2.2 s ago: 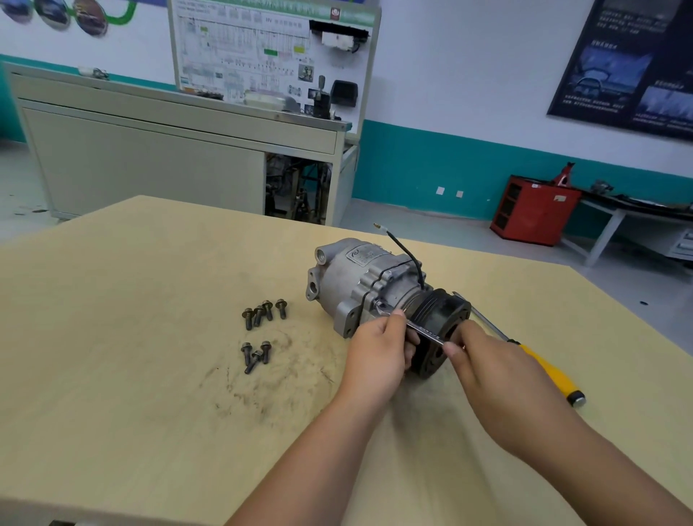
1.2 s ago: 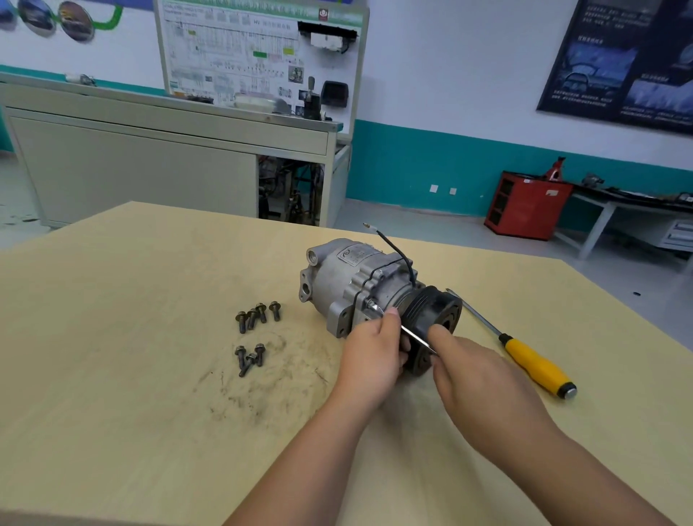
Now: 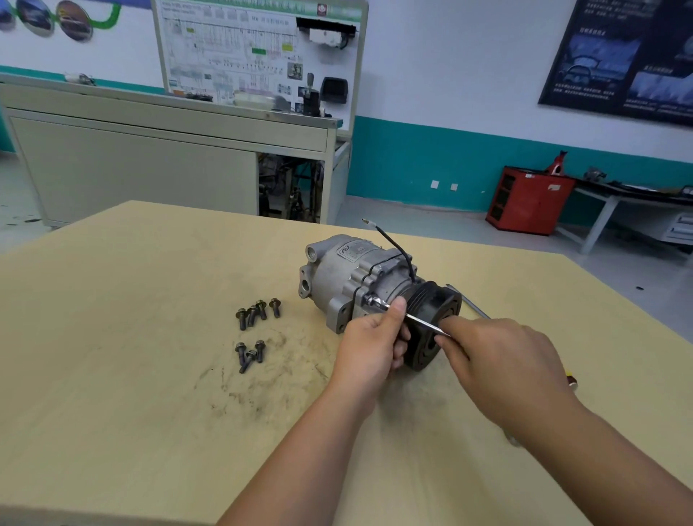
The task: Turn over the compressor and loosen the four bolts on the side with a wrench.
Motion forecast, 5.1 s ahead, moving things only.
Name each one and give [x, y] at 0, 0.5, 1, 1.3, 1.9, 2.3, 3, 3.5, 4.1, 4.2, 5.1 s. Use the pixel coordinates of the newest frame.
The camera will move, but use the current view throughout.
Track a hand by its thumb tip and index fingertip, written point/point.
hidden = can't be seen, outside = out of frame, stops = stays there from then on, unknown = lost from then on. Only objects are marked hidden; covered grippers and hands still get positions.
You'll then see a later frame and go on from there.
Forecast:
silver open-end wrench: [428, 324] [422, 335] [423, 337] [424, 337] [429, 324] [434, 332] [434, 325] [431, 317] [431, 323] [428, 326] [424, 345]
right hand: [430, 324]/[450, 339] [419, 338]/[436, 353] [426, 346]/[424, 381] [427, 338]/[446, 363] [429, 324]/[451, 347] [440, 350]/[437, 374] [448, 342]/[448, 365] [449, 330]/[445, 351] [431, 317]/[455, 339] [432, 314]/[452, 342] [432, 351]/[440, 357]

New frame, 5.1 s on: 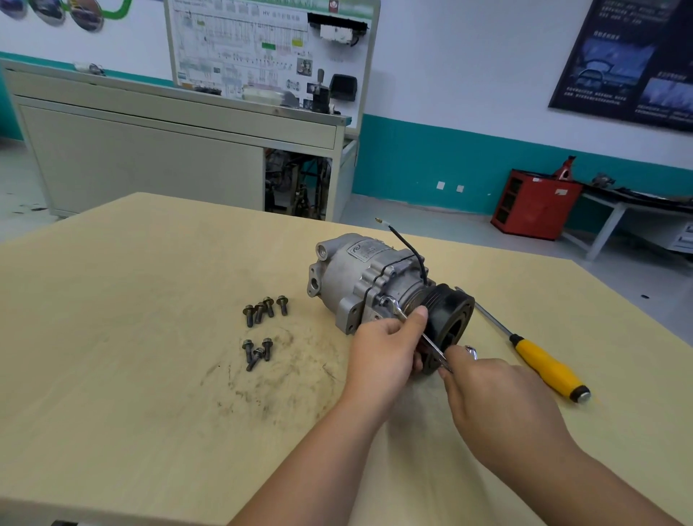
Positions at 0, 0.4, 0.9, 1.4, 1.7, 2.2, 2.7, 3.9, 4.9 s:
silver open-end wrench: [436, 349] [434, 339] [443, 324] [449, 341] [443, 340] [438, 341] [444, 336] [441, 343] [449, 327]
left hand: [423, 306]/[420, 352] [414, 309]/[423, 349] [409, 297]/[422, 334] [413, 308]/[418, 339] [413, 306]/[420, 338] [408, 308]/[419, 340] [418, 304]/[425, 349] [386, 317]/[407, 318] [362, 313]/[382, 313]
right hand: [445, 355]/[453, 363] [438, 350]/[457, 382] [450, 325]/[469, 332] [452, 352]/[470, 377] [450, 359]/[453, 386] [444, 358]/[451, 382] [460, 340]/[460, 344] [440, 343]/[469, 365] [443, 316]/[470, 330]

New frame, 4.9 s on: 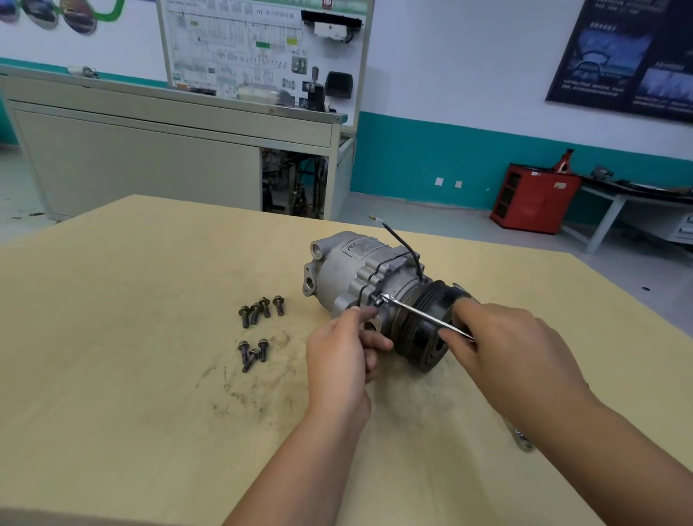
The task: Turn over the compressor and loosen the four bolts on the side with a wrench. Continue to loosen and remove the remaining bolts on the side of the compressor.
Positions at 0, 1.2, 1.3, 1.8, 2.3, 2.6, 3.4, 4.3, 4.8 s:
gray metal compressor with black pulley: [383, 294] [383, 294] [383, 294] [383, 294] [383, 294] [383, 294] [385, 302] [402, 298] [401, 286]
silver open-end wrench: [444, 324] [435, 349] [431, 352] [433, 361] [431, 359] [441, 355] [477, 312] [488, 313] [506, 319]
dark flange bolt: [377, 302] [348, 347] [316, 356] [277, 345] [273, 353] stops
left hand: [358, 312]/[378, 311] [353, 355]/[350, 360] [314, 362]/[313, 368] [271, 331]/[282, 331] [266, 327]/[288, 317] [332, 310]/[319, 297] [356, 306]/[331, 326] [395, 255]/[359, 280] [403, 230]/[365, 252]
right hand: [438, 313]/[465, 327] [431, 364]/[445, 378] [429, 369]/[440, 380] [432, 373]/[445, 389] [431, 372]/[443, 389] [440, 365]/[450, 384] [478, 303]/[463, 333] [490, 315]/[479, 343] [504, 325]/[483, 331]

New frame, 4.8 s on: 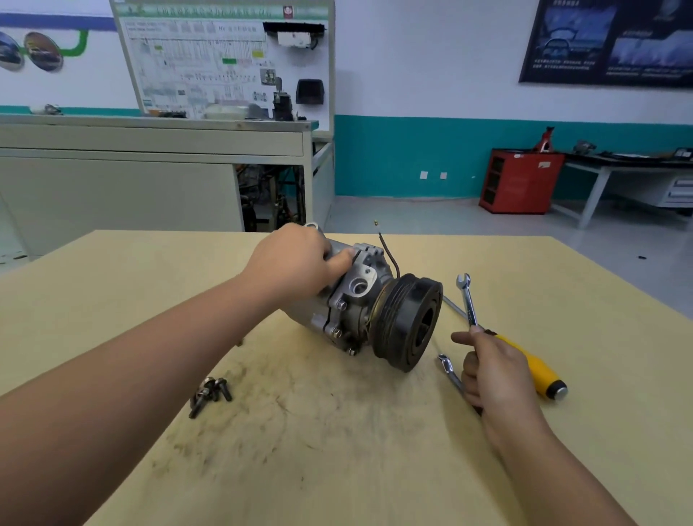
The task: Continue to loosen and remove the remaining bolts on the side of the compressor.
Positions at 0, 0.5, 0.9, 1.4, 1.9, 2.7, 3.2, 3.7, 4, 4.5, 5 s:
gray metal compressor with black pulley: [358, 300] [376, 278] [378, 271] [370, 277] [390, 313] [400, 313] [396, 305] [388, 303] [388, 302] [389, 301] [392, 306]
silver open-end wrench: [473, 322] [486, 325] [480, 325] [475, 323] [506, 325] [477, 320] [471, 321] [463, 330] [475, 330] [490, 315] [488, 305]
left hand: [350, 242]/[310, 271] [387, 206]/[360, 218] [379, 207]/[363, 216] [378, 219]/[361, 229] [434, 255]/[403, 255] [388, 233]/[400, 249] [381, 295]/[392, 279] [431, 311]/[437, 314] [430, 321]/[439, 326] [429, 324]/[424, 299] [370, 299]/[366, 261]
right hand: [473, 328]/[451, 337] [479, 340]/[459, 341] [469, 339]/[450, 339] [467, 337]/[446, 340] [494, 336]/[471, 331] [472, 331]/[460, 335] [469, 323]/[459, 336] [461, 334]/[456, 339] [478, 341]/[475, 363] [494, 311]/[487, 349] [491, 301]/[486, 339]

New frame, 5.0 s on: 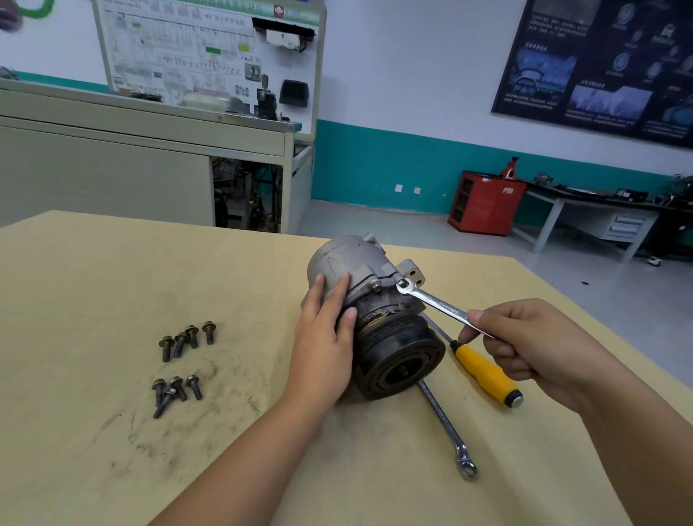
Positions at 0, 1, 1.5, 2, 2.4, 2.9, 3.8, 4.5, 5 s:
right hand: [464, 313]/[458, 348] [463, 314]/[460, 347] [465, 312]/[461, 345] [464, 313]/[463, 344] [461, 308]/[463, 341] [461, 303]/[464, 335] [451, 308]/[461, 343] [457, 325]/[467, 331] [464, 314]/[475, 354]

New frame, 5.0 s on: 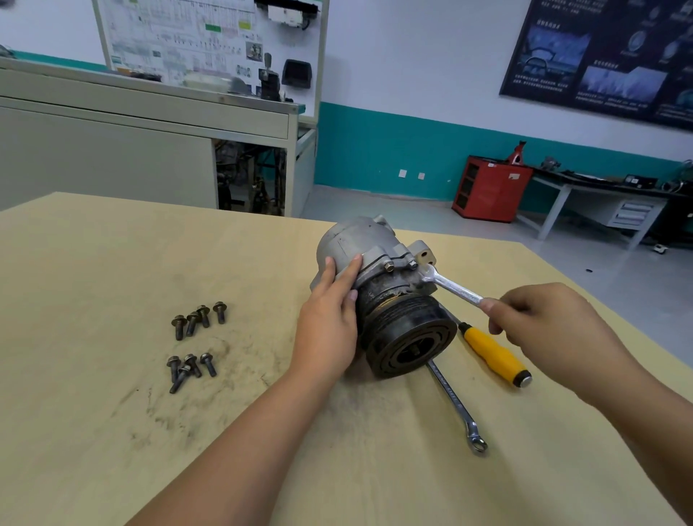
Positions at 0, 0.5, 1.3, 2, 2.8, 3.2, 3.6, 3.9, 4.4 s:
silver open-end wrench: [482, 302] [475, 295] [496, 257] [472, 227] [467, 220] [455, 209] [463, 218] [415, 222] [444, 238]
left hand: [352, 286]/[360, 249] [352, 287]/[362, 249] [351, 288]/[340, 250] [350, 290]/[350, 247] [356, 288]/[361, 250] stops
right hand: [476, 294]/[487, 333] [471, 292]/[480, 327] [502, 261]/[492, 278] [488, 221]/[477, 234] [480, 207]/[469, 215] [463, 156]/[460, 181] [491, 162]/[478, 195] [373, 220]/[398, 240] [411, 235]/[415, 257]

